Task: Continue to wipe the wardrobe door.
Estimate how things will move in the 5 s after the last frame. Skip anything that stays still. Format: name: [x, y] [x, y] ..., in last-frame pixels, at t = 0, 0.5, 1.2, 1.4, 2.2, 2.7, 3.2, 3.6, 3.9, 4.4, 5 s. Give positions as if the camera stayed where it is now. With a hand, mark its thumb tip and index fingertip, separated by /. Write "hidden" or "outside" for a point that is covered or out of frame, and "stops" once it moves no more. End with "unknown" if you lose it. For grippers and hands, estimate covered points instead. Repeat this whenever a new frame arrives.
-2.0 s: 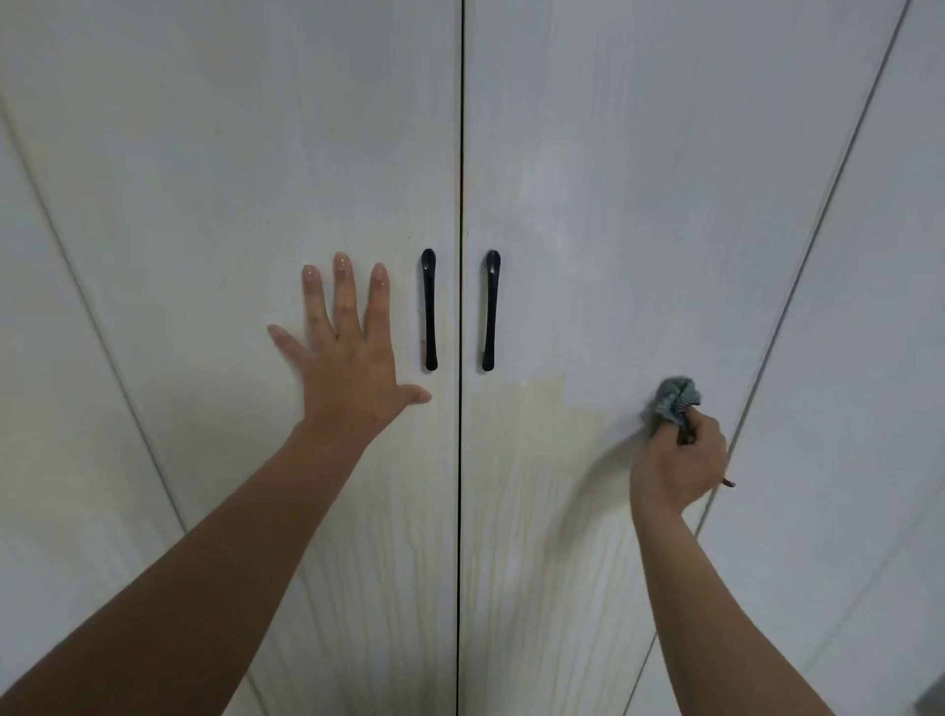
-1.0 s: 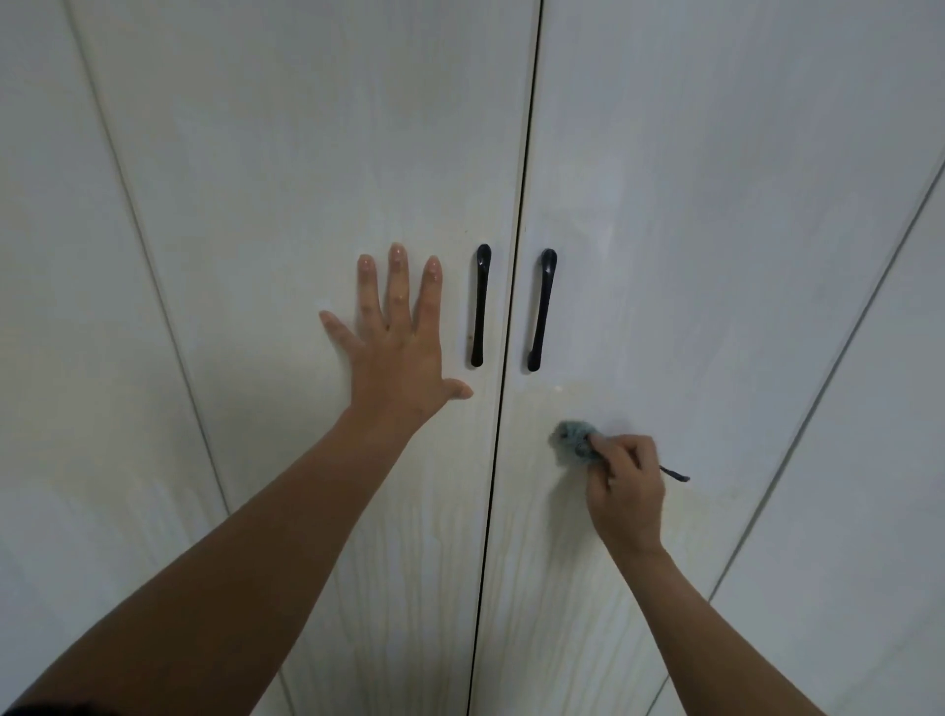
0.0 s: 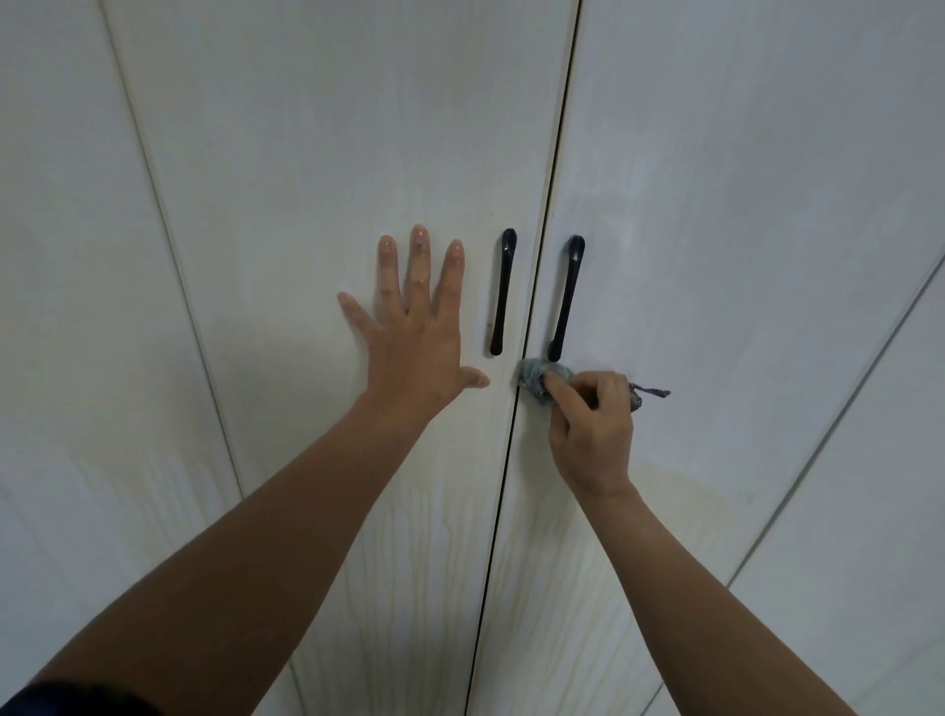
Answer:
blue-gray cleaning cloth: [558, 382] [556, 384] [545, 398] [537, 432] [590, 435] [638, 403] [657, 460] [668, 529] [760, 455] [693, 567] [672, 607]
left hand: [497, 379]/[442, 242] [495, 380]/[442, 244] [496, 383]/[443, 245] [495, 384]/[442, 245] [493, 462]/[433, 343] [491, 464]/[433, 345] [489, 470]/[432, 349] [488, 467]/[433, 346] [489, 467]/[432, 347] [489, 462]/[429, 351] [488, 564]/[437, 483]
right hand: [568, 384]/[561, 374] [567, 372]/[560, 369] [551, 398]/[541, 390] [542, 429]/[530, 424] [607, 435]/[589, 427] [661, 401]/[644, 392] [682, 463]/[665, 453] [691, 548]/[676, 537] [787, 470]/[772, 453] [718, 589]/[704, 565] [685, 636]/[676, 613]

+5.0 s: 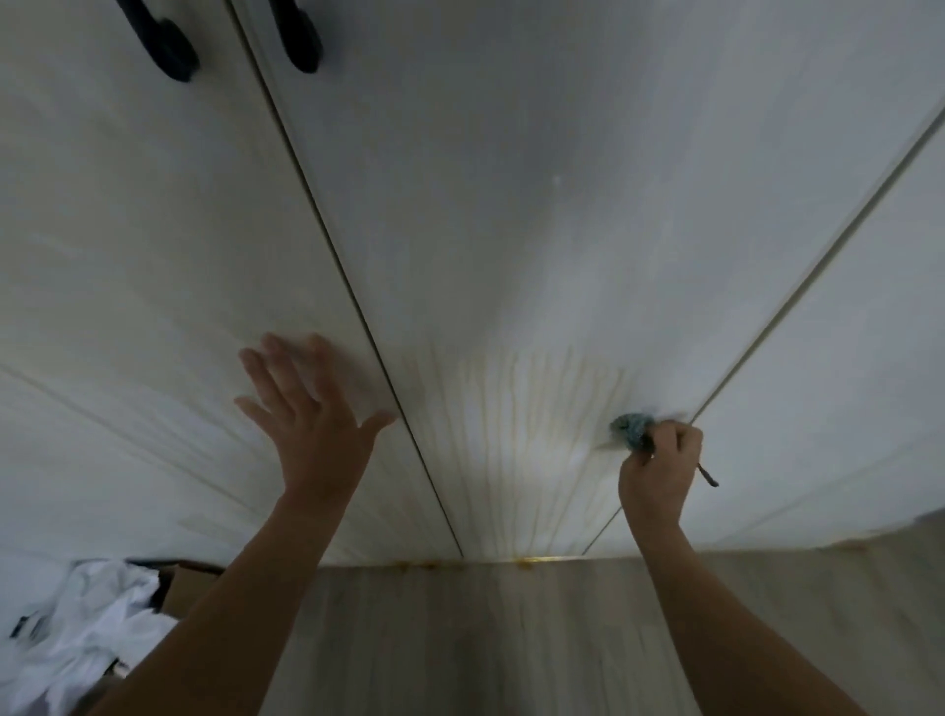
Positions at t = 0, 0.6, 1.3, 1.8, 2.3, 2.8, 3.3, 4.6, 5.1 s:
blue-gray cleaning cloth: [638, 433] [603, 402] [544, 420] [551, 335] [514, 299] [435, 359] [451, 433] [449, 484] [511, 428]
left hand: [402, 422]/[305, 340] [405, 415]/[307, 328] [404, 415]/[304, 328] [404, 413]/[307, 331] [403, 417]/[304, 330] [402, 421]/[305, 329] [387, 441]/[322, 372] [422, 475]/[366, 436] [422, 480]/[369, 435]
right hand: [650, 461]/[641, 439] [620, 424]/[609, 408] [565, 420]/[555, 413] [576, 346]/[562, 330] [550, 305]/[536, 278] [459, 337]/[449, 331] [432, 440]/[434, 437] [444, 482]/[439, 478] [524, 439]/[510, 424]

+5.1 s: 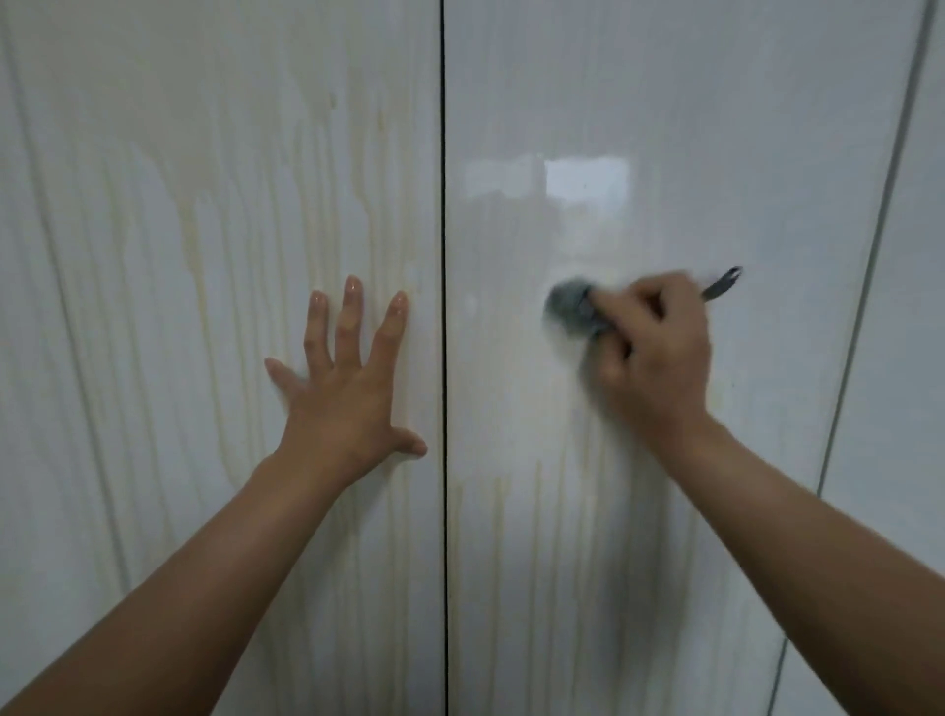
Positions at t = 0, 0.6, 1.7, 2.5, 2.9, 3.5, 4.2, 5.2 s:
blue-gray cleaning cloth: [591, 309] [611, 298] [722, 342] [819, 337] [715, 642] [630, 642] [584, 624] [537, 405]
left hand: [438, 453]/[391, 289] [436, 455]/[396, 289] [440, 456]/[398, 289] [436, 523]/[392, 379] [451, 671]/[407, 558] [421, 684]/[405, 549] [422, 681]/[407, 548] [427, 674]/[403, 546]
right hand: [611, 326]/[589, 304] [641, 281]/[622, 273] [742, 336]/[734, 333] [855, 378]/[832, 340] [704, 652]/[720, 659] [637, 636]/[638, 632] [593, 611]/[587, 606] [568, 412]/[546, 389]

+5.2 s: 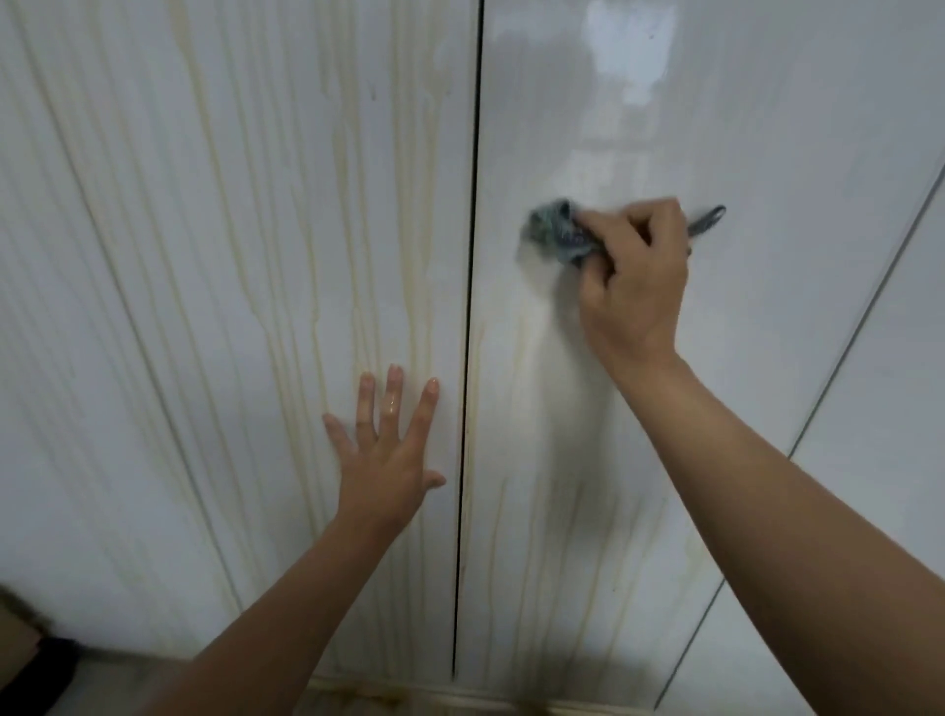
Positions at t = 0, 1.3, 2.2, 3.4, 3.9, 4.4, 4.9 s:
blue-gray cleaning cloth: [573, 233] [489, 544] [510, 501] [583, 598] [654, 567] [724, 486] [670, 630]
left hand: [443, 494]/[423, 384] [420, 589]/[417, 486] [441, 582]/[427, 498] [440, 579]/[428, 500] [436, 579]/[424, 498] [454, 575]/[422, 496] [444, 575]/[420, 496]
right hand: [606, 241]/[585, 215] [485, 531]/[481, 529] [530, 488]/[521, 482] [591, 591]/[587, 597] [671, 571]/[664, 562] [747, 529]/[739, 502] [675, 638]/[683, 640]

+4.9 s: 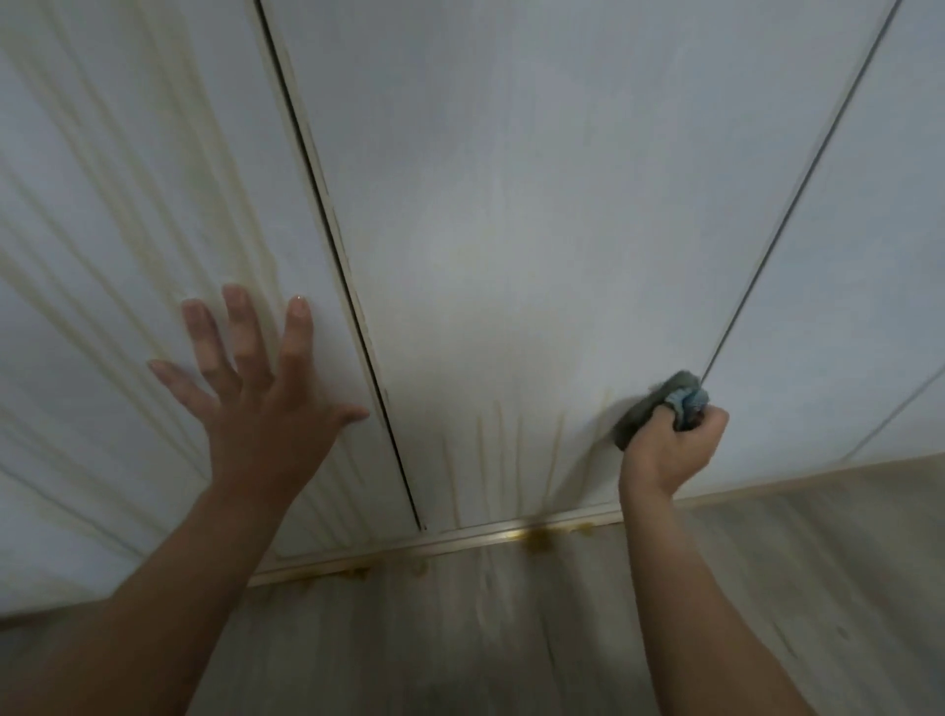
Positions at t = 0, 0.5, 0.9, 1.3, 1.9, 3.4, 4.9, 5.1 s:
blue-gray cleaning cloth: [663, 406] [606, 507] [620, 398] [601, 467] [583, 505] [525, 478] [486, 490] [440, 398]
right hand: [670, 413]/[679, 412] [616, 507]/[625, 506] [626, 400]/[627, 402] [606, 464]/[616, 463] [586, 501]/[598, 497] [535, 468]/[549, 465] [492, 480]/[506, 478] [424, 399]/[440, 392]

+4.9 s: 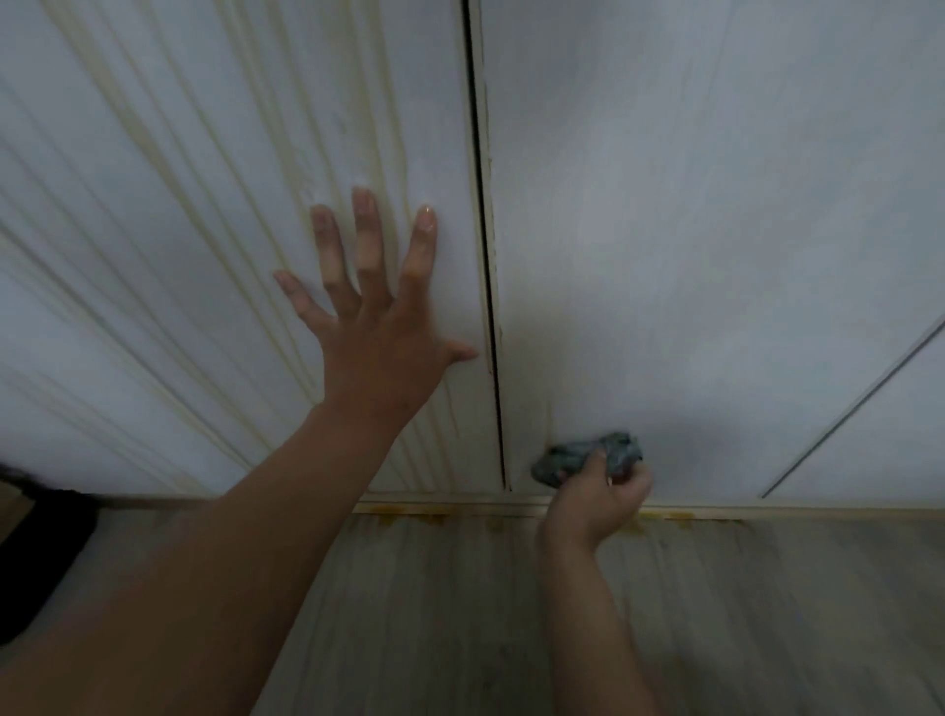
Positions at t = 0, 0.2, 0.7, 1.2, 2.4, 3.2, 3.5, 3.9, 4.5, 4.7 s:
blue-gray cleaning cloth: [588, 458] [560, 344] [538, 452] [586, 507] [647, 518] [498, 536] [482, 508] [409, 384] hidden hidden
left hand: [482, 365]/[415, 213] [482, 363]/[415, 211] [486, 363]/[413, 210] [504, 344]/[406, 213] [475, 399]/[423, 284] [455, 402]/[432, 286] [417, 369]/[430, 285] [263, 241]/[270, 238] unknown
right hand: [597, 448]/[613, 449] [541, 344]/[561, 339] [536, 447]/[542, 441] [595, 502]/[605, 497] [637, 533]/[637, 527] [513, 537]/[505, 528] [491, 488]/[475, 482] [423, 385]/[396, 363] unknown

